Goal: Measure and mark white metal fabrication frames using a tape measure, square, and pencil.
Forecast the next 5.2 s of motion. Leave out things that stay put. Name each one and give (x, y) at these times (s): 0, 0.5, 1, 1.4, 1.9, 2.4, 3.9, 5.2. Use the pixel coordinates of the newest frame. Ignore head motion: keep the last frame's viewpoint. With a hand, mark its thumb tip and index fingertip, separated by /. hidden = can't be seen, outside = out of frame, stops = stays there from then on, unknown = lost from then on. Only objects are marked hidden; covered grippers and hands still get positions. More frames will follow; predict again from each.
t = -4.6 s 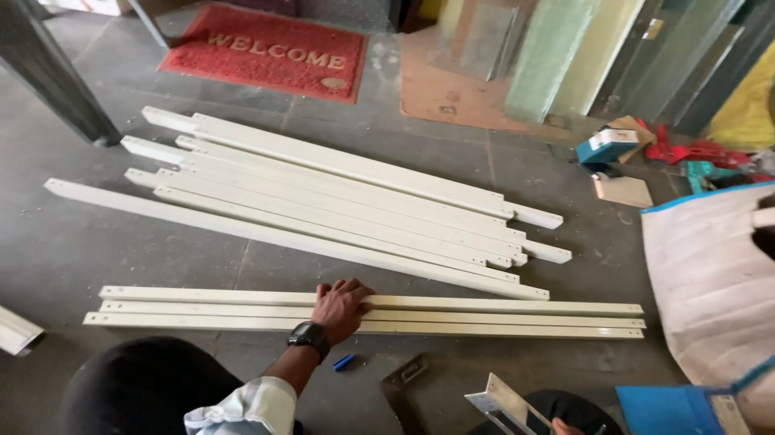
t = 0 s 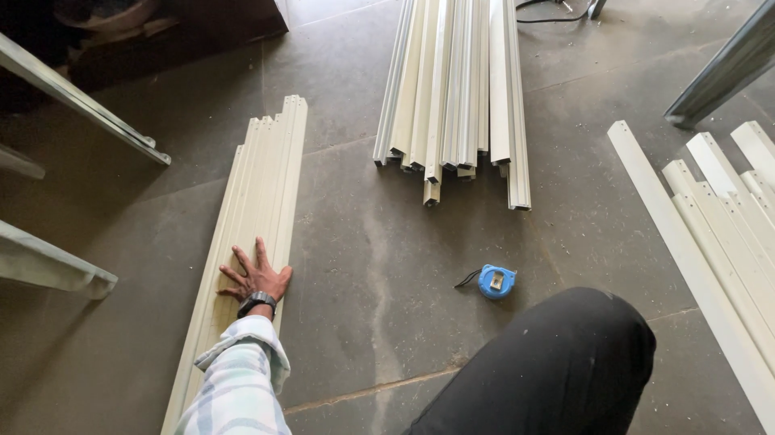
long white metal bar: (695, 275) (695, 275) (695, 275) (695, 275) outside outside outside outside
long white metal bar: (733, 193) (733, 193) (733, 193) (733, 193) (733, 193) (733, 193) hidden outside
left hand: (289, 271)/(258, 238) (278, 275)/(245, 243) (555, 246)/(571, 204) outside (740, 407)/outside (741, 390)/(763, 378) outside outside

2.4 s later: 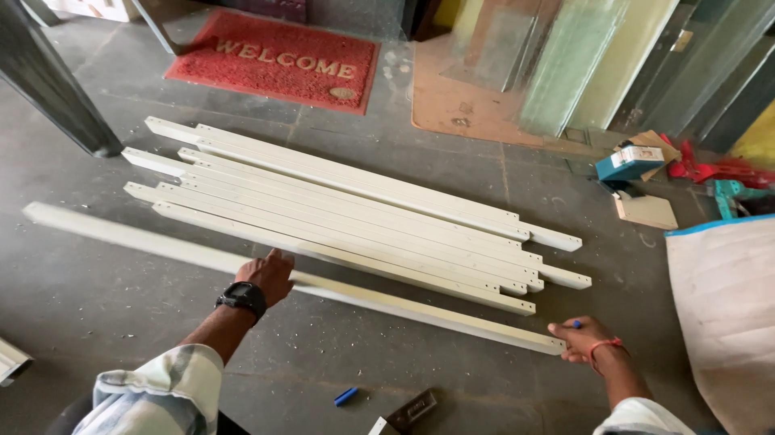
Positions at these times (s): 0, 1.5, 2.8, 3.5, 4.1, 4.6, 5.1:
long white metal bar: (293, 280) (288, 311) stops
long white metal bar: (351, 217) hidden (371, 279) (290, 260) (352, 330) stops
long white metal bar: (357, 184) (357, 184) (357, 184) (357, 184) (389, 156) (407, 203) (373, 286)
blue pen: (574, 324) hidden hidden (608, 252) (679, 222) hidden hidden
left hand: (290, 286)/(290, 265) (319, 212)/(289, 206) (334, 271)/(293, 241) (334, 312)/(338, 278) (335, 320)/(341, 283) (383, 190)/(392, 176) (358, 284)/(363, 259)

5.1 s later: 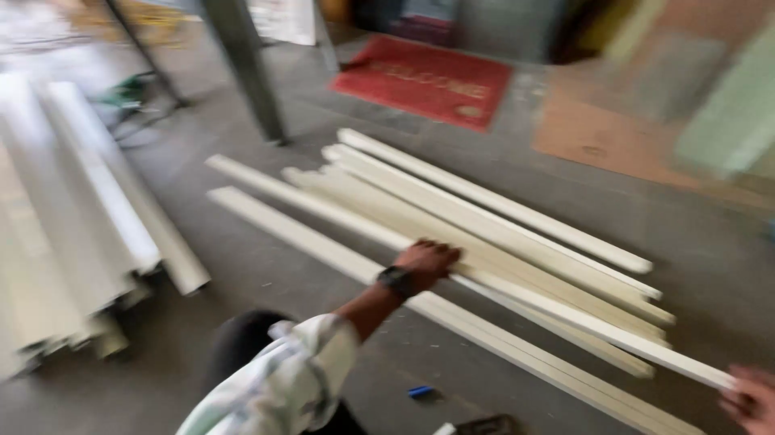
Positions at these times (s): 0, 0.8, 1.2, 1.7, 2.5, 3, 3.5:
long white metal bar: (448, 321) (419, 275) (435, 286) (430, 285) (426, 290) (423, 294) (424, 296)
long white metal bar: (452, 312) (422, 267) (437, 279) (433, 277) (429, 281) (426, 285) (426, 287)
long white metal bar: (466, 274) (414, 263) (433, 275) (431, 272) (429, 275) stops
blue pen: hidden (761, 419) outside outside outside outside outside
left hand: (448, 274)/(457, 252) (450, 322)/(470, 286) (481, 336)/(511, 307) (481, 335)/(514, 316) (481, 333)/(513, 316) (481, 336)/(514, 317) (479, 336)/(508, 309)
right hand: (732, 380)/(733, 375) (717, 406)/(713, 416) outside outside outside outside outside

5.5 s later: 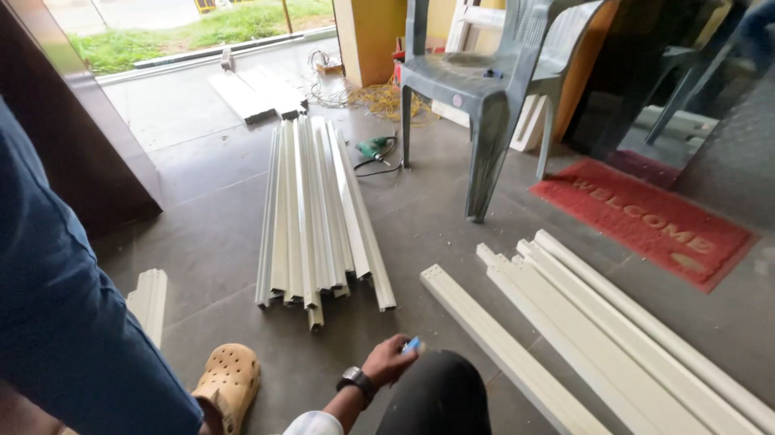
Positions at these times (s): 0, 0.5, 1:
blue tape measure: (412, 347) outside (482, 295)
left hand: (412, 352)/(413, 342) outside (498, 315)/(509, 311)

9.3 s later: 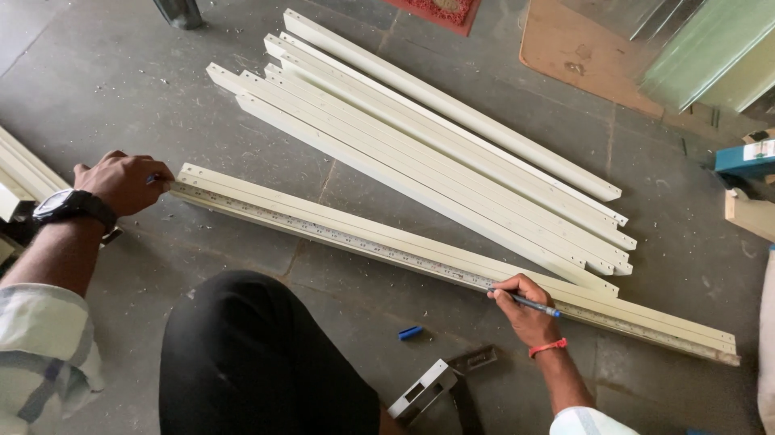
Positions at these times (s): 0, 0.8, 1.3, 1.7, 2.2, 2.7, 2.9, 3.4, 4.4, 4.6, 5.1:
blue tape measure: (154, 180) (164, 185) (159, 187) (157, 188) (158, 187) (156, 185) (158, 185) (146, 186) stops
blue pen: (528, 302) (530, 305) (524, 295) (524, 294) (523, 297) (523, 297) (525, 301) (524, 315) (512, 310) stops
left hand: (167, 185)/(169, 181) (171, 190)/(172, 183) (163, 191)/(173, 187) (159, 191)/(170, 190) (162, 191)/(172, 189) (157, 190)/(170, 190) (158, 190)/(169, 189) (155, 190)/(158, 184) (149, 187)/(154, 184) stops
right hand: (495, 292)/(495, 290) (497, 292)/(498, 291) (507, 286)/(508, 285) (506, 287)/(508, 286) (508, 289)/(509, 288) (505, 288)/(505, 288) (505, 289)/(507, 290) (490, 298)/(492, 300) (480, 295)/(479, 295) stops

